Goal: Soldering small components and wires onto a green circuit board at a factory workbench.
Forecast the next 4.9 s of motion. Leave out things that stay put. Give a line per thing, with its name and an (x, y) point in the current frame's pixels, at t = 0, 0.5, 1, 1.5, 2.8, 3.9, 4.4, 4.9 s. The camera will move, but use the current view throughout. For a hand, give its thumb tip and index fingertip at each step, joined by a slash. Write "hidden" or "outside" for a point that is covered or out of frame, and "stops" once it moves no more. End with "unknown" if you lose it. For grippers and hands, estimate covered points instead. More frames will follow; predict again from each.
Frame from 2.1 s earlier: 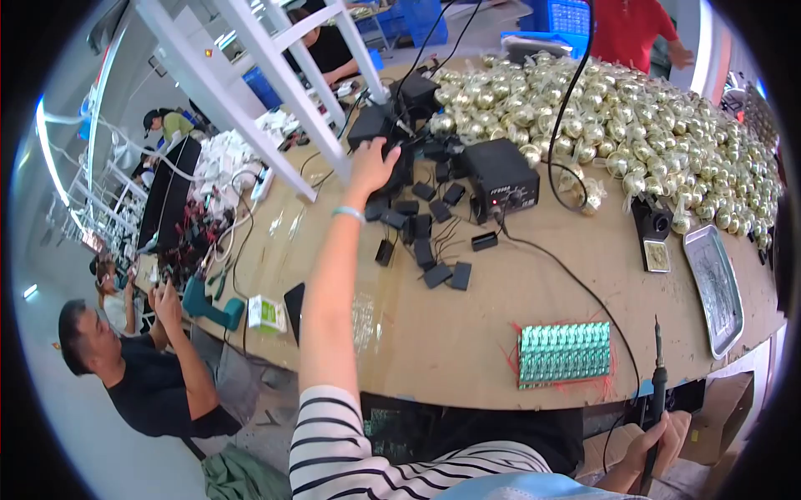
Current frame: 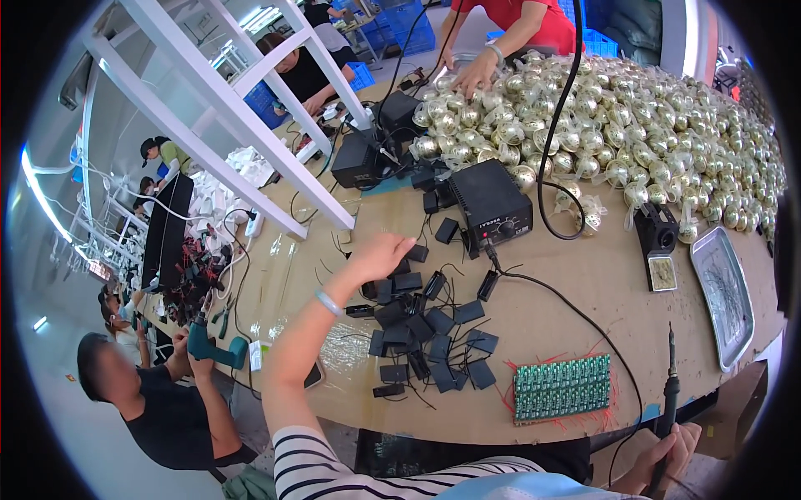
soldering iron: hidden (683, 415) (676, 407) (669, 419) (609, 432) (601, 427) (635, 425) (615, 416)
green circuit board panel with red wires: (562, 387) (562, 387) (562, 387) (562, 387) (562, 387) (573, 392) (573, 406) (579, 413)
bunch of black wired components: (413, 319) (421, 325) (421, 325) (420, 301) (430, 325) stops
left hand: (414, 243)/(411, 231) (431, 183)/(448, 160) (429, 187)/(444, 163) (408, 231)/(424, 219) (433, 411)/(421, 381) (515, 387)/(523, 372) (536, 462)/(547, 454) (533, 384)/(530, 382)

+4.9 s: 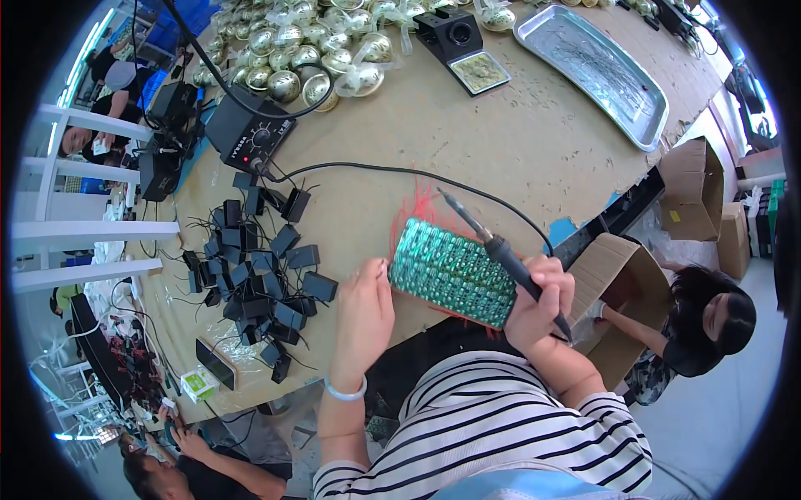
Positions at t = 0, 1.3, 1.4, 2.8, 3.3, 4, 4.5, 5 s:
soldering iron: (504, 256) (442, 299) (440, 298) (440, 297) (461, 292) (458, 261) (446, 249) (490, 244)
green circuit board panel with red wires: (454, 272) (437, 259) stops
black rectangular wired component: hidden hidden hidden hidden hidden (340, 278) (321, 293) (332, 277)
left hand: (381, 267)/(384, 265) (374, 266)/(369, 264) (374, 267)/(369, 265) (374, 265)/(368, 263) (374, 266)/(370, 265) (351, 267)/(347, 258) (291, 269)/(296, 255) (294, 277)/(301, 259)
right hand: (552, 287)/(534, 281) (473, 317)/(471, 310) (470, 322)/(468, 314) (469, 315)/(464, 311) (487, 312)/(484, 306) (492, 280)/(480, 271) (466, 257)/(462, 249) (504, 258)/(500, 249)

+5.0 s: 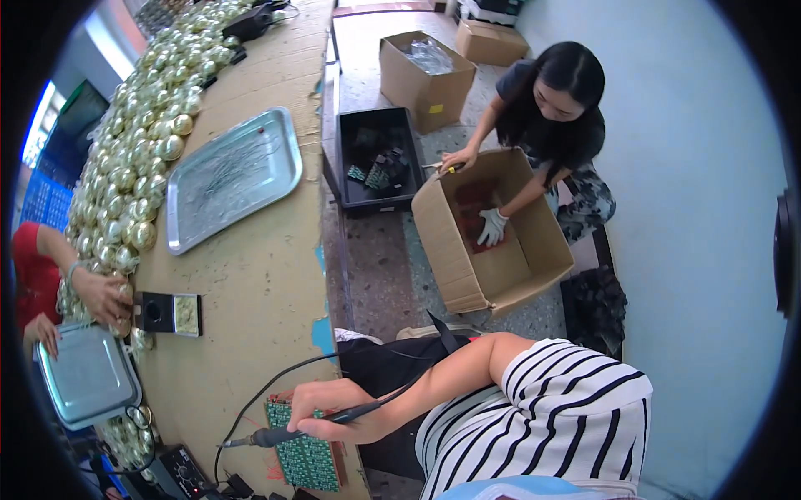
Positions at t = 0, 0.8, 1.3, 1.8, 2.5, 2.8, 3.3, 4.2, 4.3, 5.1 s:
soldering iron: (285, 434) (271, 402) (290, 387) (302, 403) (347, 283) (354, 456) (359, 455) (373, 459) (371, 455) (355, 445)
left hand: outside (251, 450)/(241, 440) (253, 419)/(244, 410) outside/(296, 493) (325, 483)/(319, 484) (325, 482)/(316, 482) (333, 481)/(319, 481) (332, 480)/(321, 480) (332, 480)/(321, 480) (326, 489)/(306, 492)
right hand: (303, 427)/(296, 426) (273, 382)/(273, 394) (271, 382)/(273, 396) (290, 387)/(291, 403) (371, 246)/(376, 272) (375, 450)/(366, 448) (381, 452)/(370, 452) (404, 458)/(392, 461) (405, 458)/(392, 458) (387, 450)/(373, 439)

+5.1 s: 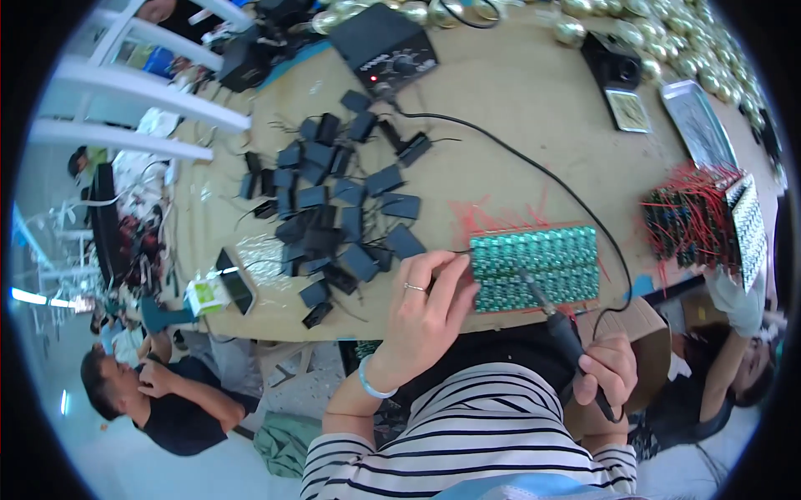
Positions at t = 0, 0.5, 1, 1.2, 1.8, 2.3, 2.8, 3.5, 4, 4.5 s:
soldering iron: (566, 335) (568, 334) (566, 319) (563, 315) (563, 314) (595, 288) (610, 302) (546, 307) (538, 314) (568, 319)
left hand: (459, 281)/(458, 260) (362, 219)/(363, 215) (433, 233)/(457, 220) (468, 255)/(489, 234) (470, 242)/(474, 233) (453, 242)/(454, 238) (451, 252)/(447, 251) (477, 250)/(470, 251) stops
right hand: (577, 377)/(585, 359) (592, 379)/(592, 363) (588, 352)/(589, 341) (586, 347)/(586, 337) (588, 346)/(586, 335) (612, 314)/(615, 308) (636, 323)/(624, 316) (568, 331)/(567, 324) (552, 340)/(553, 331) (589, 355)/(590, 343)

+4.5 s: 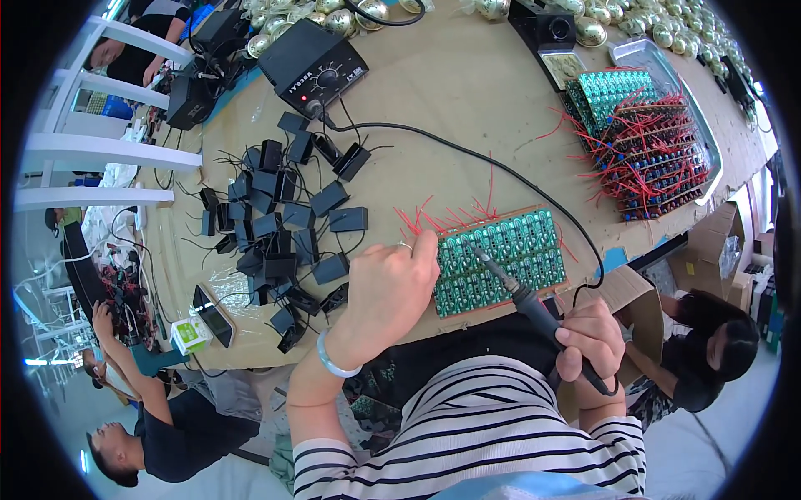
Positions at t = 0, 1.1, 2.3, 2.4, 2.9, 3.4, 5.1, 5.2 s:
soldering iron: (536, 311) (522, 326) (543, 324) (549, 323) (553, 325) (526, 329) (541, 329) (542, 329)
left hand: (428, 253)/(424, 256) (433, 274)/(432, 269) stops
right hand: (563, 346)/(564, 332) (545, 350)/(543, 342) (564, 362)/(565, 347) (573, 363)/(574, 347) (577, 366)/(579, 348) (551, 355)/(550, 347) (563, 362)/(563, 349) (564, 362)/(564, 349)

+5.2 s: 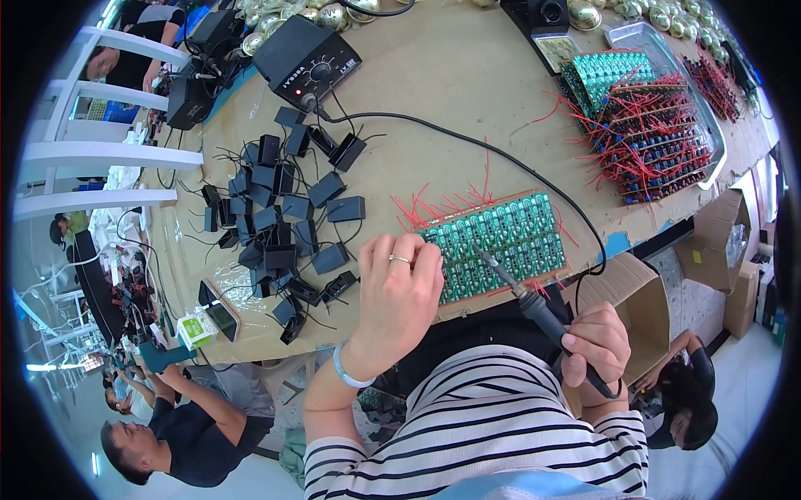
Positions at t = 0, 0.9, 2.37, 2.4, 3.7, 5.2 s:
soldering iron: (542, 315) (563, 307) (526, 300) (532, 300) (540, 307) (556, 314)
black rectangular wired component: (348, 151) hidden hidden hidden (398, 238) hidden
left hand: (432, 263)/(432, 259) (354, 112)/(337, 108) (434, 241)/(435, 234) (434, 242)/(435, 235) (418, 255)/(438, 231) (437, 263)/(444, 250)
right hand: (566, 349)/(565, 336) (598, 349)/(593, 329) (545, 334)/(548, 319) (552, 335)/(555, 319) (562, 334)/(564, 324) (578, 355)/(577, 338)

